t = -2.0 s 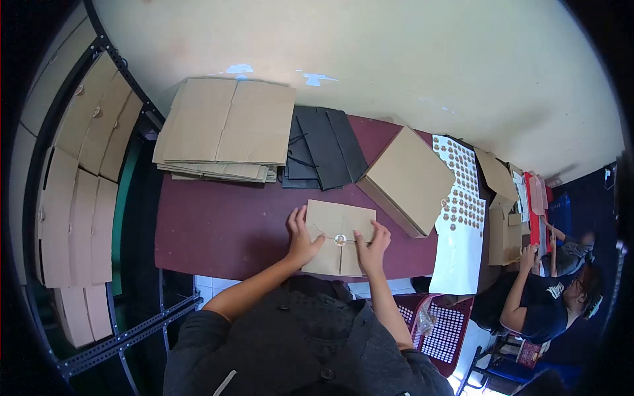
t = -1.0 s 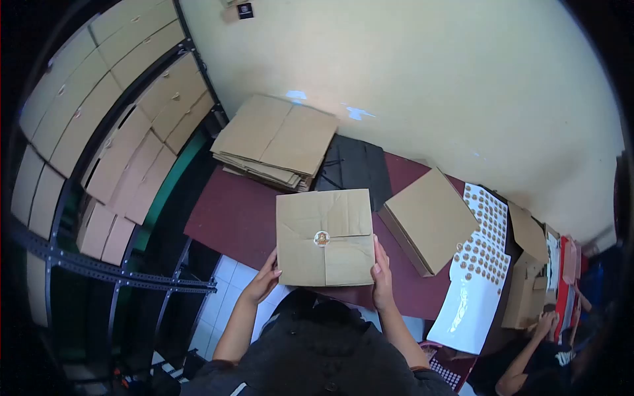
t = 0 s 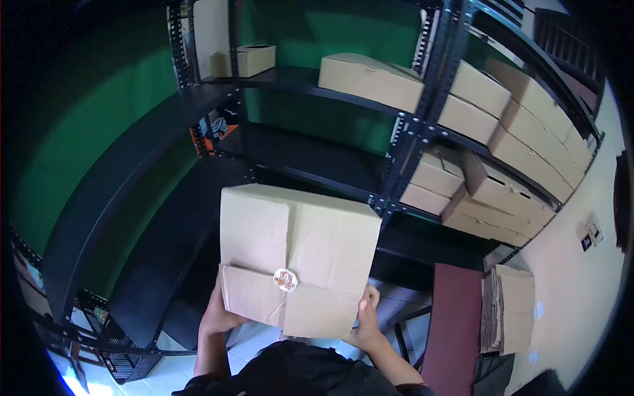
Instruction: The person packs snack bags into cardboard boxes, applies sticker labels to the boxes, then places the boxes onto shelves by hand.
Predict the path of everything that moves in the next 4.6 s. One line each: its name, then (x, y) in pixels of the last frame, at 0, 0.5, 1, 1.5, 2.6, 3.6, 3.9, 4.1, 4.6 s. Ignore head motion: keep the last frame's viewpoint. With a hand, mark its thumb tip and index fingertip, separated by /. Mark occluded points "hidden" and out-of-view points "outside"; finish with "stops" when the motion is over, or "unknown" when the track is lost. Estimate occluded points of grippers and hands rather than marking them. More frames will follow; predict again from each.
small square cardboard box with round sticker: (295, 263) (282, 170) (287, 108) (272, 103) (286, 76) (291, 67) stops
left hand: (260, 318)/(235, 265) (237, 212)/(211, 171) (262, 141)/(238, 114) (252, 127)/(232, 120) (265, 75)/(242, 68) (288, 62)/(282, 55) stops
right hand: (323, 325)/(364, 298) (303, 236)/(320, 211) (311, 149)/(327, 117) (307, 135)/(305, 118) (306, 102)/(308, 87) (332, 70)/(341, 59) stops

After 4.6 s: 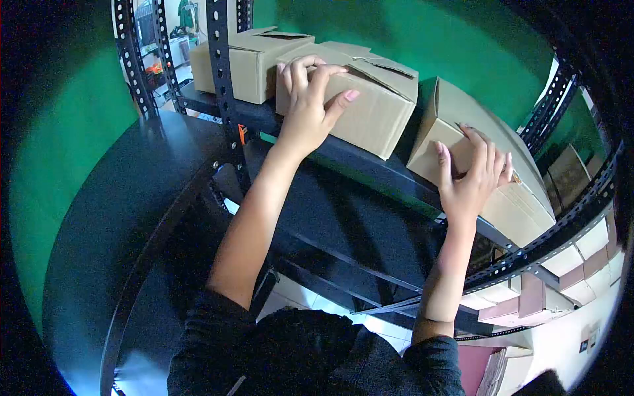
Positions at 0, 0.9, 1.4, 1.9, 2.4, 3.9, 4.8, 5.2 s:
left hand: (358, 96)/(343, 71) (412, 193)/(413, 160) (446, 337)/(461, 321) outside outside outside unknown
right hand: (441, 145)/(466, 128) (449, 196)/(466, 167) (460, 368)/(482, 359) unknown

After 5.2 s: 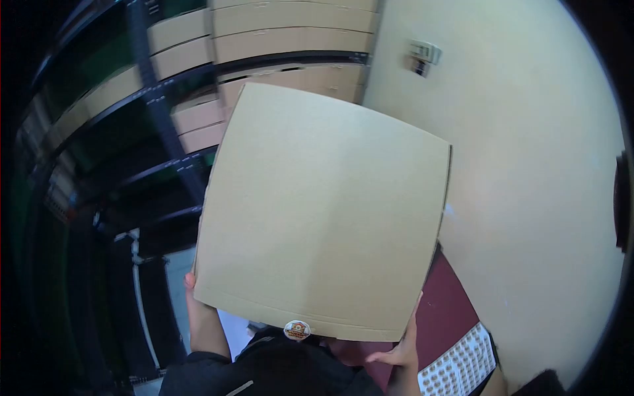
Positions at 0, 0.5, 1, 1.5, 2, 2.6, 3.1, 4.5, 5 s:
large shallow cardboard box with round sticker: (322, 213) (124, 225) (90, 193) (100, 166) (97, 128) (86, 85) (94, 72) (100, 74) (101, 74)
right hand: (364, 355)/(413, 293) (203, 297)/(214, 246) (150, 213)/(149, 190) (175, 152)/(165, 155) (163, 153)/(147, 119) (115, 98)/(123, 67) (117, 69)/(113, 61) (121, 58)/(120, 47) (118, 58)/(121, 46)

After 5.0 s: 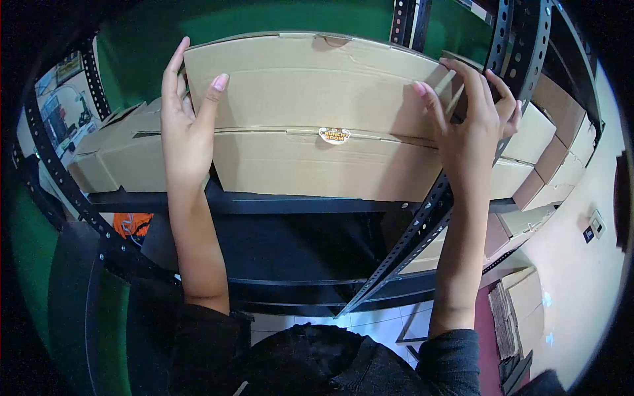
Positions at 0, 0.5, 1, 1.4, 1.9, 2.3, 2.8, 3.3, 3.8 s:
large shallow cardboard box with round sticker: (319, 85) (319, 87) (313, 88) (312, 89) (321, 89) (320, 88) (320, 88) (314, 87) (316, 104)
left hand: (227, 73)/(190, 43) (254, 136)/(191, 103) (249, 157)/(179, 136) (336, 207)/(314, 158) (334, 207)/(324, 145) (333, 202)/(314, 130) (323, 196)/(292, 130) (227, 138)/(180, 98) (217, 140)/(183, 100)
right hand: (419, 90)/(447, 66) (431, 91)/(453, 72) (438, 90)/(457, 73) (431, 102)/(452, 69) (443, 97)/(463, 76) (478, 122)/(491, 107) (425, 180)/(453, 151) (434, 154)/(467, 121) (443, 150)/(483, 119)

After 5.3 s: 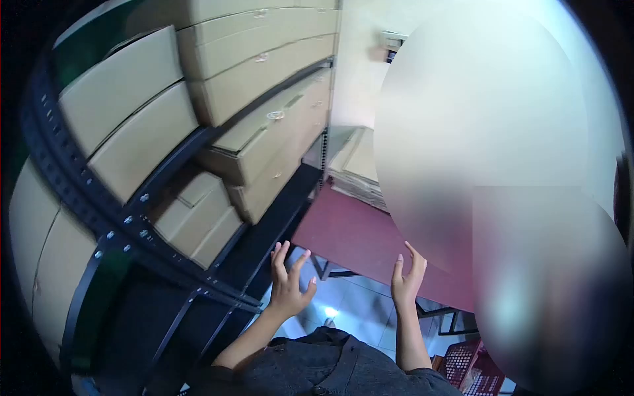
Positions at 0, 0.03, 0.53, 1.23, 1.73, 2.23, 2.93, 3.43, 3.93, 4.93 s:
plain foldable cardboard carton: (357, 153) (357, 153) (357, 153) (373, 180) (383, 179) (420, 192) (482, 230) (473, 241) (465, 259) (469, 229)
left hand: (315, 280)/(309, 255) (324, 275)/(319, 249) (378, 255)/(382, 234) (340, 173)/(336, 160) (350, 179)/(339, 170) (413, 185)/(405, 171) (445, 195)/(459, 205) (477, 226)/(474, 232) (478, 248)/(478, 244) (466, 212)/(462, 205)
right hand: (400, 259)/(407, 245) (411, 259)/(418, 246) (462, 284)/(469, 277) (427, 204)/(433, 202) (424, 205)/(426, 207) (472, 223)/(467, 223) (535, 256)/(534, 248) (524, 246)/(522, 239) (488, 257)/(484, 254) (504, 251)/(504, 248)

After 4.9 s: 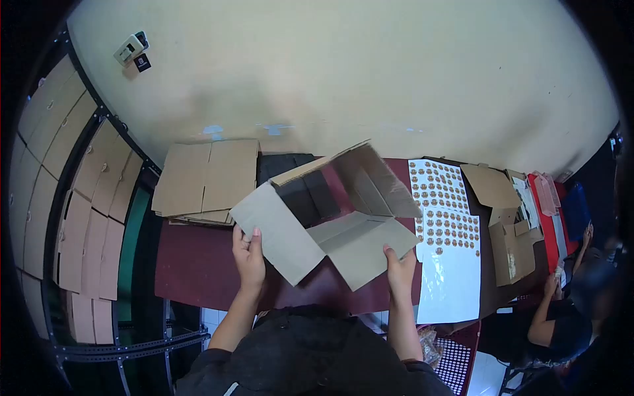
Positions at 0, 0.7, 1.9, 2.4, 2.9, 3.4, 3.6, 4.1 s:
plain foldable cardboard carton: (327, 216) (302, 227) (308, 254) (329, 254) (353, 284) (327, 310) (305, 297) (290, 293)
left hand: (256, 230)/(254, 218) (250, 225)/(241, 215) (278, 274)/(283, 270) (291, 277)/(283, 250) (306, 281)/(316, 250) (286, 283)/(299, 258) (274, 266)/(285, 247) (267, 277)/(274, 264)
right hand: (385, 248)/(389, 239) (359, 258)/(365, 242) (351, 266)/(350, 236) (379, 279)/(387, 254) (368, 332)/(393, 314) (310, 359)/(344, 354) (295, 343)/(319, 332) (317, 317)/(333, 301)

